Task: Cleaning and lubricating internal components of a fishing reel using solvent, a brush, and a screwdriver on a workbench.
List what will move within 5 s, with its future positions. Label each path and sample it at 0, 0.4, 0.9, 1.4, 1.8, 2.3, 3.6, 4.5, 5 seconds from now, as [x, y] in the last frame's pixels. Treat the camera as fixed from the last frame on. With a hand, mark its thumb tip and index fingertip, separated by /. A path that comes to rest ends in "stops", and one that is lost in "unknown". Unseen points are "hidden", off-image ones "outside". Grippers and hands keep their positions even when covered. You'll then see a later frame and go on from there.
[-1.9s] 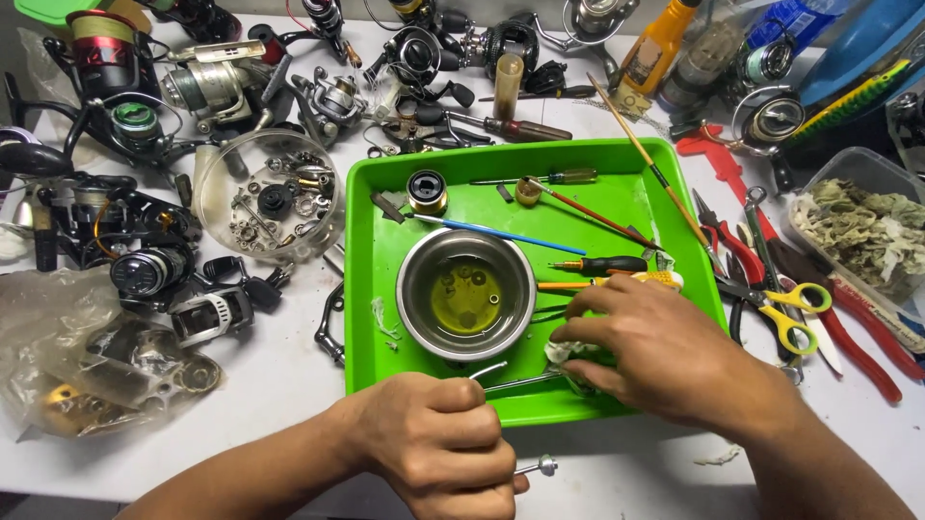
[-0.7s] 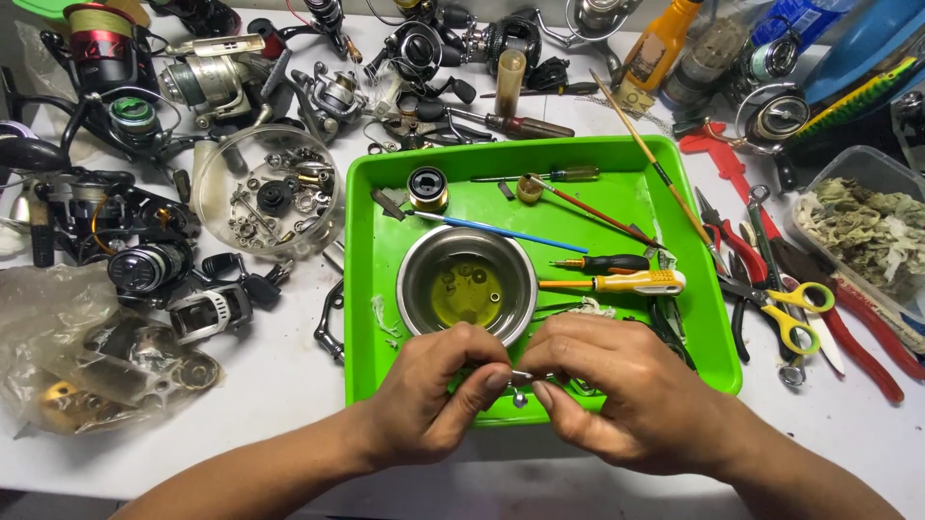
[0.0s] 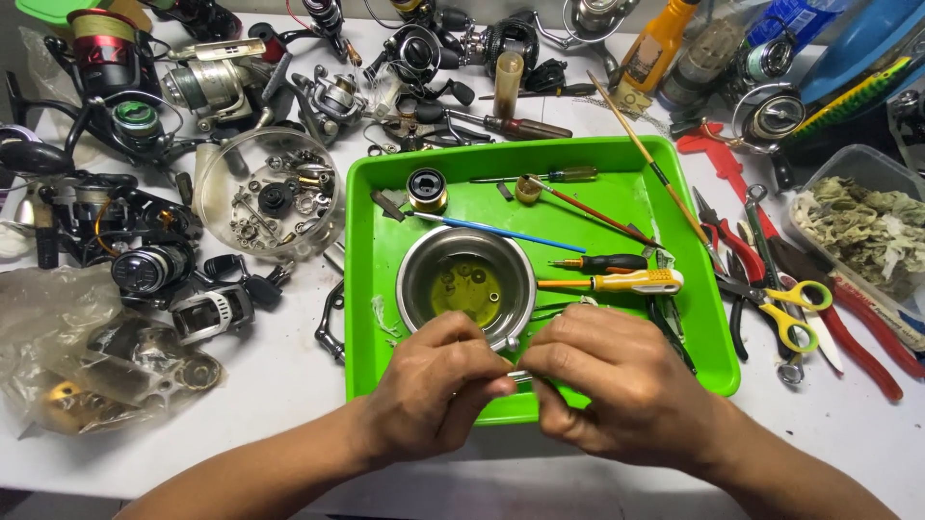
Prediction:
curved silver bail wire: [516, 374] [517, 368] [505, 290] [510, 326] [519, 342] [505, 343] [504, 340] [501, 322] [491, 327]
crumpled white cleaning rag: hidden hidden [570, 324] [561, 332] [544, 329] [525, 325] [526, 345] [515, 325] [511, 331]
left hand: [506, 385]/[504, 368] [513, 379]/[508, 357] [500, 370]/[500, 364] [514, 402]/[516, 393] [511, 400]/[518, 396] [515, 363]/[504, 315] [508, 350]/[509, 340] [492, 331]/[492, 322] [497, 336]/[493, 334]
right hand: [530, 376]/[527, 369] [536, 375]/[523, 363] [579, 324]/[599, 296] [531, 358]/[580, 346] [536, 356]/[527, 342] [524, 347]/[530, 314] [548, 364]/[529, 343] [529, 333]/[524, 321] [517, 339]/[518, 325]

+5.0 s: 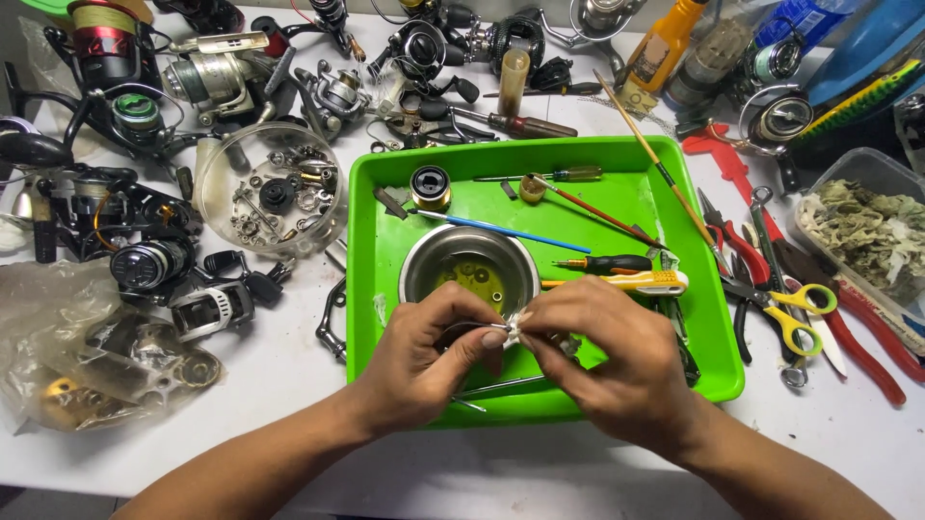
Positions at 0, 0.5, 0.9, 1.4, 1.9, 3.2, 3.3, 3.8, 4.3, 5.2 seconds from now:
curved silver bail wire: [496, 326] [499, 335] [500, 332] [505, 330] [509, 338] [502, 328] [502, 331] [509, 337] [505, 337] [504, 352]
crumpled white cleaning rag: [516, 331] [515, 336] [513, 339] [514, 335] [536, 360] [512, 320] [511, 326] [516, 336] [523, 340] [533, 336]
left hand: [501, 336]/[497, 334] [498, 345]/[495, 339] [496, 342]/[493, 333] [499, 333]/[505, 346] [486, 345]/[498, 346] [497, 324]/[495, 336] [497, 328]/[498, 341] [504, 337]/[502, 355] [481, 352]/[493, 350] [483, 347]/[496, 357]
right hand: [522, 339]/[523, 325] [530, 341]/[528, 319] [523, 348]/[520, 327] [542, 368]/[520, 335] [525, 345]/[522, 332] [528, 343]/[519, 321] [531, 345]/[522, 326] [526, 357]/[523, 329] [520, 347]/[517, 337] [549, 350]/[546, 327]

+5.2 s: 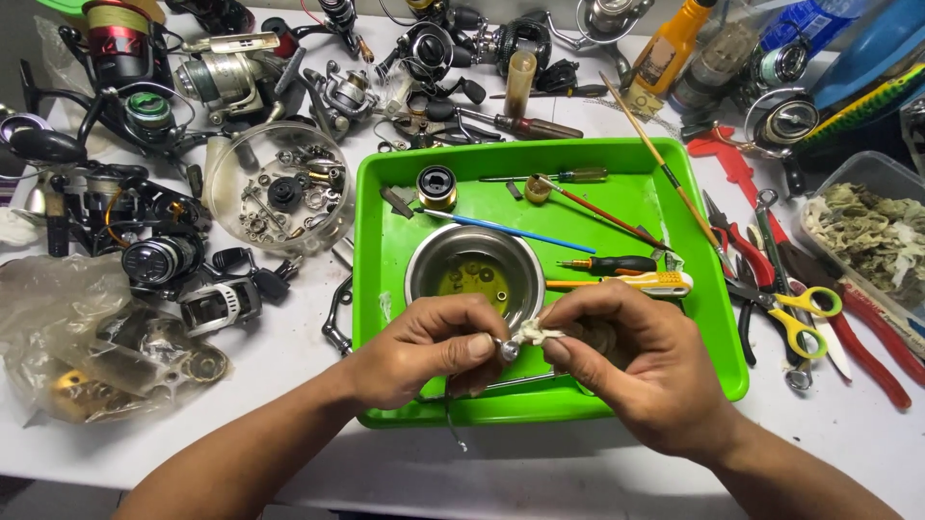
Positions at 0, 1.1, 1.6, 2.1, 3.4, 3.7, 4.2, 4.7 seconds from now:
curved silver bail wire: [507, 350] [511, 342] [513, 341] [510, 346] [508, 320] [523, 342] [523, 377] [517, 339]
left hand: [486, 345]/[500, 355] [501, 345]/[508, 342] [499, 345]/[507, 342] [500, 343]/[503, 356] [486, 325]/[507, 332] [505, 348]/[515, 381] [523, 388]/[531, 416] [510, 359]/[526, 367]
right hand: [552, 348]/[549, 325] [538, 353]/[531, 337] [537, 348]/[535, 333] [541, 360]/[519, 338] [544, 327]/[547, 299] [540, 359]/[522, 323] [535, 388]/[519, 359] [537, 348]/[525, 325]

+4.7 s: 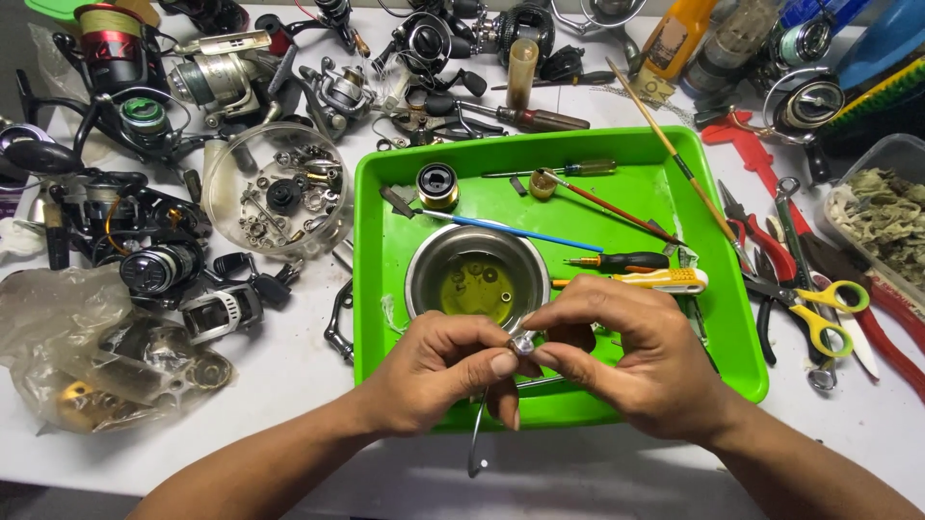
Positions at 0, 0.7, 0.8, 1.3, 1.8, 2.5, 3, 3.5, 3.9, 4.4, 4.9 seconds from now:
curved silver bail wire: [519, 344] [488, 324] [490, 330] [516, 355] [530, 359] [531, 364] [530, 360] [528, 354] [524, 360] [522, 355] [438, 271]
left hand: [512, 364]/[530, 372] [497, 355]/[518, 345] [500, 362]/[518, 355] [524, 401]/[529, 392] [537, 390]/[528, 374] [509, 376]/[522, 350] [507, 370]/[519, 340] [512, 362]/[522, 334] [526, 382]/[515, 368] [511, 373]/[518, 369] [445, 287]/[436, 310]
right hand: [539, 354]/[527, 329] [570, 337]/[558, 325] [568, 327]/[558, 319] [536, 323]/[532, 309] [543, 366]/[535, 345] [551, 372]/[542, 355] [541, 365]/[553, 364] [545, 362]/[543, 355] [538, 367]/[540, 354] [572, 343]/[564, 326] [627, 251]/[660, 245]

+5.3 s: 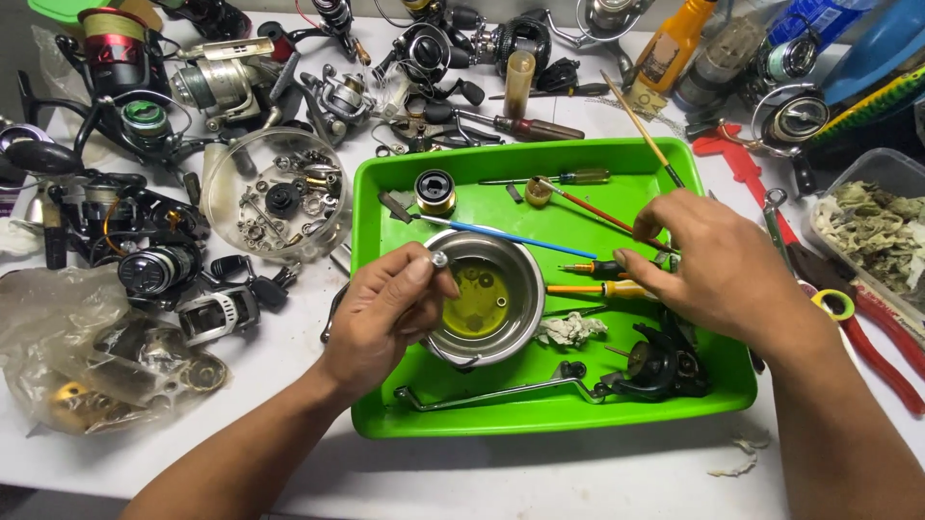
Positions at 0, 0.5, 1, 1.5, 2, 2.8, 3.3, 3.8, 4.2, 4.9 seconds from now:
curved silver bail wire: [438, 261] [470, 289] [451, 289] [439, 270] [431, 245] [461, 314] [489, 345] [476, 338] [480, 333] [510, 380]
crumpled white cleaning rag: [571, 331] [571, 331] [571, 331] [571, 331] [571, 331] [559, 365] [526, 351] [525, 348] [527, 346] [525, 376]
short black and orange screwdriver: [601, 269] [601, 269] [642, 255] [560, 320] [559, 279] [602, 357] [577, 360] [560, 349] [574, 355] hidden
left hand: [422, 266]/[446, 297] [456, 291]/[475, 324] [433, 294]/[463, 324] [425, 270]/[444, 303] [416, 256]/[455, 268] [497, 337]/[511, 317] [528, 377]/[519, 357] [519, 379]/[522, 341] [517, 373]/[509, 340] [511, 398]/[500, 348]
right hand: [622, 260]/[649, 242] [605, 281]/[606, 256] [645, 282]/[653, 250] [560, 341]/[536, 311] [552, 309]/[541, 275] [609, 371]/[583, 346] [553, 379]/[535, 351] [559, 363]/[544, 336] [567, 372]/[552, 339] [556, 399]/[561, 387]

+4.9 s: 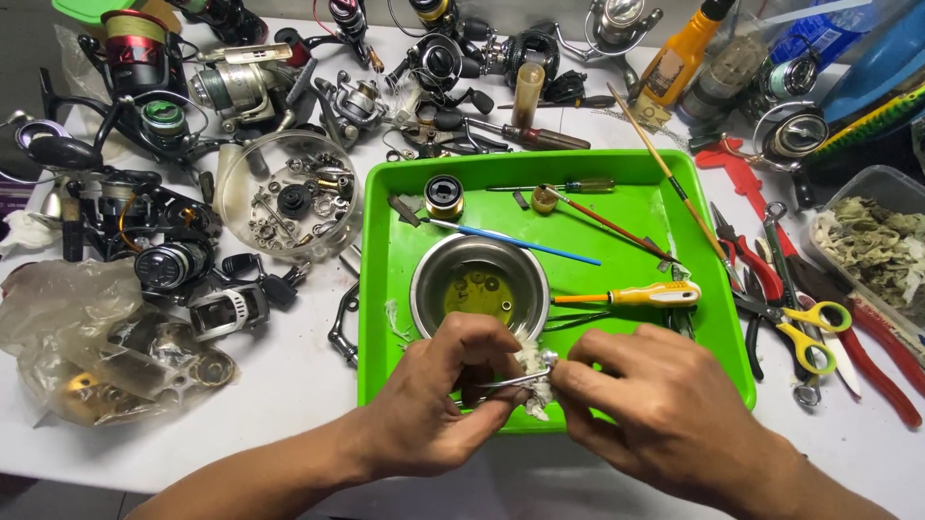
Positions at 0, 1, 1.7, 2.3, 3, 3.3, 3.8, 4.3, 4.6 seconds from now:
curved silver bail wire: [517, 380] [514, 373] [520, 356] [519, 358] [525, 363] [522, 379] [526, 394] stops
crumpled white cleaning rag: [533, 376] [584, 349] [584, 336] stops
left hand: [518, 398]/[509, 348] [520, 388]/[519, 375] [506, 379]/[485, 376] [521, 383]/[522, 343] [516, 386]/[522, 351] [519, 394]/[511, 369] [517, 393]/[516, 375] [518, 396]/[515, 378] [522, 400]/[516, 380]
right hand: [562, 400]/[567, 389] [606, 362]/[623, 350] [561, 392]/[567, 367] [554, 383]/[555, 367] [561, 372]/[561, 358] [565, 390]/[558, 373] [576, 398]/[569, 375] stops

